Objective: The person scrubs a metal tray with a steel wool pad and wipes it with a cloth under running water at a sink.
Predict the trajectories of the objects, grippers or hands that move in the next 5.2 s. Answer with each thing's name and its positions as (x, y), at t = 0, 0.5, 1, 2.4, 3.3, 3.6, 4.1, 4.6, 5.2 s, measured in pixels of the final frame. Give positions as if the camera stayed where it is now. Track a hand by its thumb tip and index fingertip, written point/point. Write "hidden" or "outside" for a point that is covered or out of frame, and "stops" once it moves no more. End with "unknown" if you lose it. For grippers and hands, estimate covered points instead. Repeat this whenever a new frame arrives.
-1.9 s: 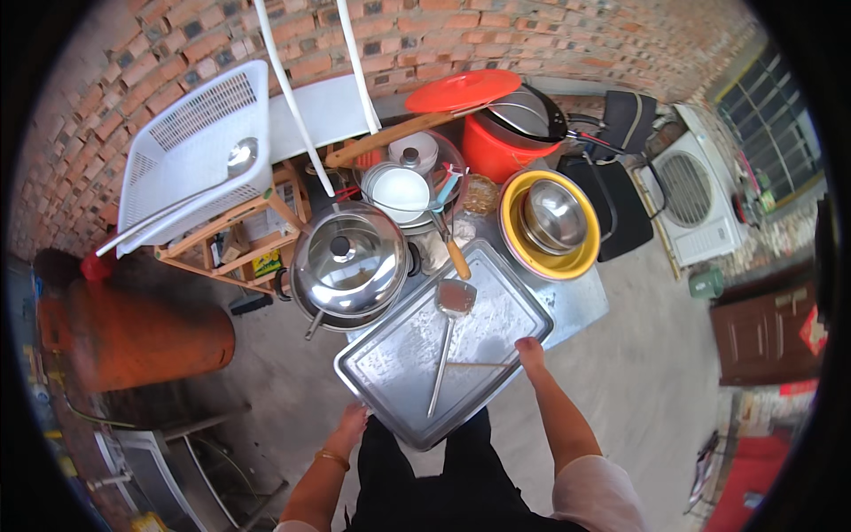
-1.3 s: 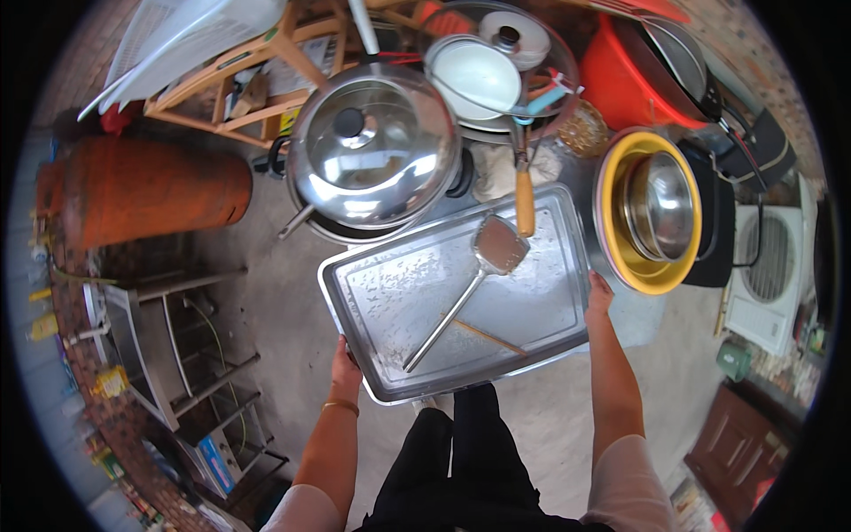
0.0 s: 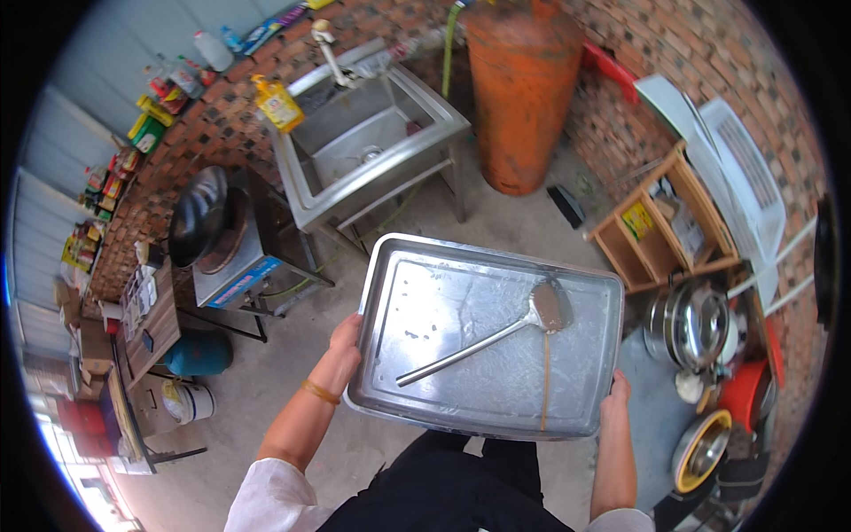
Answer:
rectangular metal tray: (485, 338) (347, 186) (305, 137) (313, 116) (273, 113) (302, 164) (236, 162) hidden hidden
metal spatula: (503, 334) (377, 217) (344, 184) (333, 160) (298, 153) (298, 149) hidden hidden hidden
wooden chopstick: (547, 382) (437, 230) (417, 148) hidden hidden hidden hidden hidden hidden
left hand: (355, 313)/(367, 312) (254, 277)/(266, 273) (248, 258)/(247, 254) (286, 179)/(277, 176) (283, 174)/(278, 185) (291, 229)/(284, 238) (384, 442)/(390, 451) (323, 472)/(332, 476) (317, 468)/(329, 464)
right hand: (614, 371)/(611, 367) (515, 185)/(504, 184) (436, 134)/(437, 139) (344, 156)/(339, 149) (318, 157)/(310, 147) (337, 166)/(329, 158) (276, 127)/(273, 117) (182, 249)/(175, 245) (195, 395)/(193, 394)

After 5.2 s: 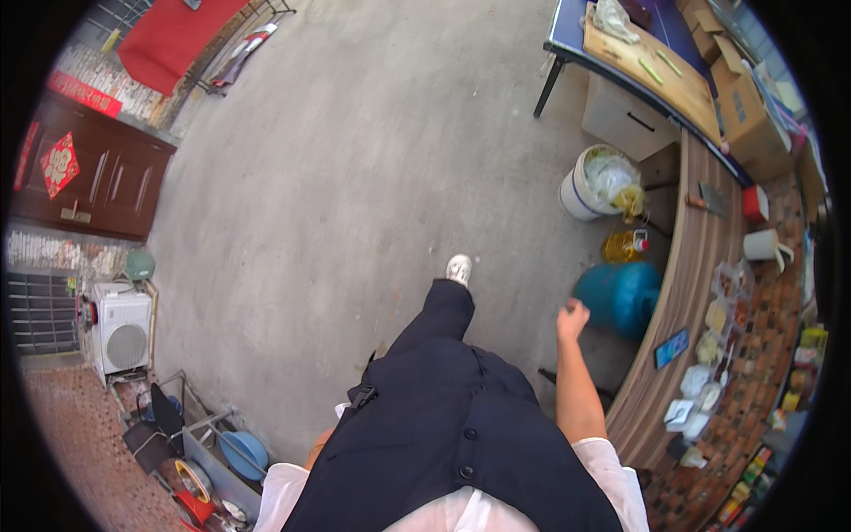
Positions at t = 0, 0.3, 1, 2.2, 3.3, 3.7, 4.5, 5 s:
orange cloth: hidden hidden outside outside (382, 6) (358, 36) (290, 359) outside
blue cloth: hidden hidden outside outside (367, 18) (338, 57) (267, 345) outside
left hand: (345, 427)/(343, 430) (336, 250)/(333, 255) (367, 127)/(363, 132) outside (548, 12)/(552, 20) (518, 77)/(523, 91) (358, 353)/(345, 372) outside
right hand: (570, 313)/(576, 307) (589, 339)/(589, 342) (623, 42)/(626, 38) outside/(612, 3) (386, 51)/(378, 63) (366, 88)/(359, 103) (307, 344)/(303, 358) outside

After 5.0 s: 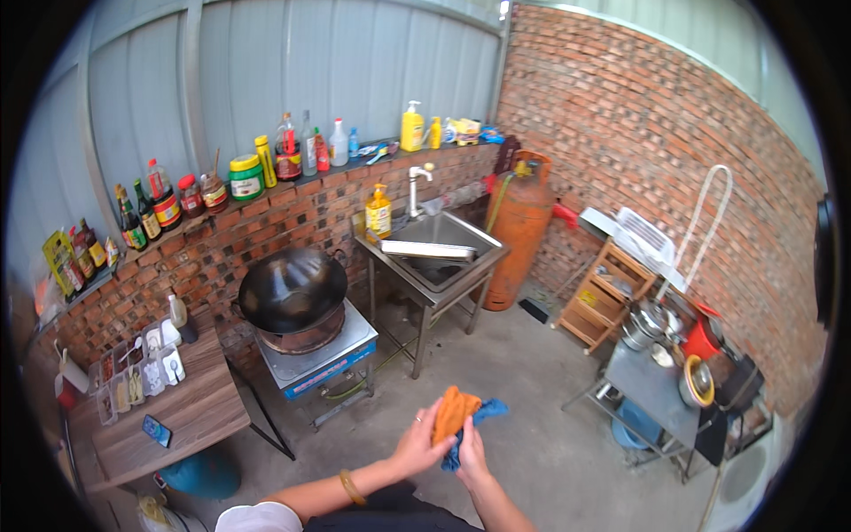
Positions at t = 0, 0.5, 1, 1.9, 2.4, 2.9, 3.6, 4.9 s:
orange cloth: (453, 412) (419, 209) (428, 193) (425, 206) (433, 205) (414, 211) (384, 219) (389, 226)
blue cloth: (479, 420) (472, 222) (448, 163) (403, 186) stops
steel wool pad: hidden (392, 226) (392, 226) (392, 226) (392, 226) (392, 226) hidden (404, 246)
left hand: (452, 439)/(437, 399) (401, 230)/(405, 227) (417, 217)/(414, 219) (412, 222)/(401, 219) (407, 206)/(393, 198) (363, 198)/(351, 202) (399, 227)/(392, 225) (379, 227)/(363, 222)
right hand: (469, 417)/(451, 412) (482, 215)/(473, 215) (438, 158)/(436, 156) (401, 212)/(398, 217) (433, 208)/(424, 212) (411, 216)/(404, 220) (393, 241)/(389, 239) (405, 245)/(394, 243)

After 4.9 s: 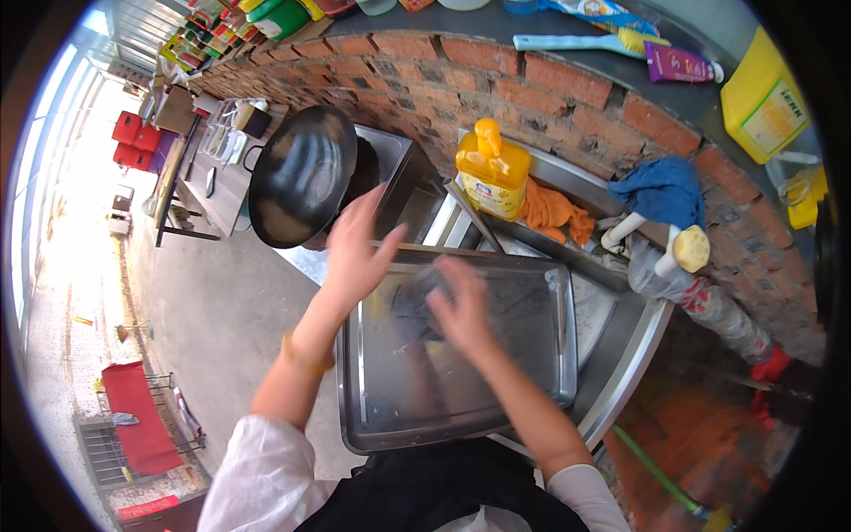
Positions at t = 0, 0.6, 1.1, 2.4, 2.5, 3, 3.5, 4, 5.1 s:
rectangular metal tray: (455, 346) (447, 348) (441, 347) (444, 332) (446, 332) (446, 339) (448, 336) stops
steel wool pad: (428, 295) (408, 306) (541, 279) (399, 314) (398, 353) (398, 366) (386, 382) (394, 385) (563, 386)
left hand: (399, 229)/(382, 192) (343, 331)/(347, 336) (346, 332)/(351, 335) (347, 320)/(356, 324) (341, 316)/(355, 309) (339, 310)/(353, 296) (346, 297)/(356, 282) (353, 289)/(363, 282) (350, 277)/(353, 264)
right hand: (436, 294)/(438, 268) (394, 302)/(400, 282) (528, 265)/(532, 266) (364, 336)/(363, 322) (361, 368)/(361, 353) (356, 381)/(360, 372) (371, 422)/(372, 418) (377, 424)/(377, 416) (532, 407)/(532, 407)

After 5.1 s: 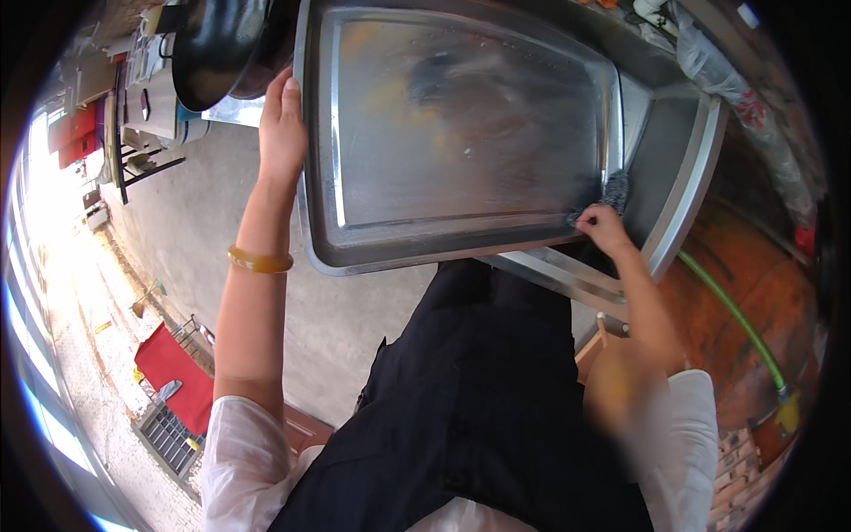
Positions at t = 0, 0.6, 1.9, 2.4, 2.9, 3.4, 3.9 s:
rectangular metal tray: (459, 130) (468, 127) (445, 137) (444, 140) (453, 140) (459, 134) (461, 134)
steel wool pad: (606, 199) (622, 158) (575, 63) (582, 73) (611, 225) (594, 251) (597, 246)
left hand: (289, 82)/(294, 71) (285, 91)/(302, 99) (281, 199)/(269, 166) (288, 197)/(276, 168) (301, 184)/(289, 150) (307, 169)/(297, 134) (307, 160)/(298, 128)
right hand: (573, 227)/(574, 227) (589, 161)/(604, 151) (563, 81)/(565, 64) (583, 103)/(581, 87) (587, 223)/(591, 214) (573, 222)/(575, 217) (563, 223)/(567, 220)

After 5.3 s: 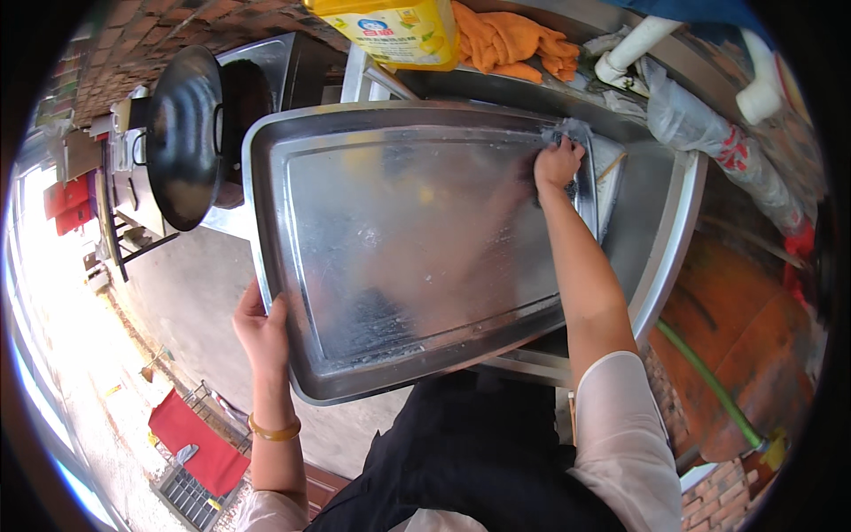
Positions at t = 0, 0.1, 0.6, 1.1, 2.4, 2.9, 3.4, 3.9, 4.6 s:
steel wool pad: (568, 144) (529, 140) (327, 223) (346, 245) (395, 342) (508, 213) (508, 152) (549, 145) (502, 104)
left hand: (279, 298)/(273, 273) (279, 302)/(274, 278) (265, 282)/(280, 281) (267, 276)/(289, 280) (268, 264)/(290, 267) (264, 266)/(285, 271) (263, 272)/(283, 280) (257, 275)/(278, 288) (268, 273)/(282, 278)
right hand: (549, 151)/(561, 138) (517, 141)/(527, 134) (289, 232)/(275, 214) (302, 263)/(297, 257) (383, 369)/(373, 368) (506, 205)/(509, 203) (496, 152)/(499, 143) (543, 153)/(539, 135) (491, 134)/(495, 105)

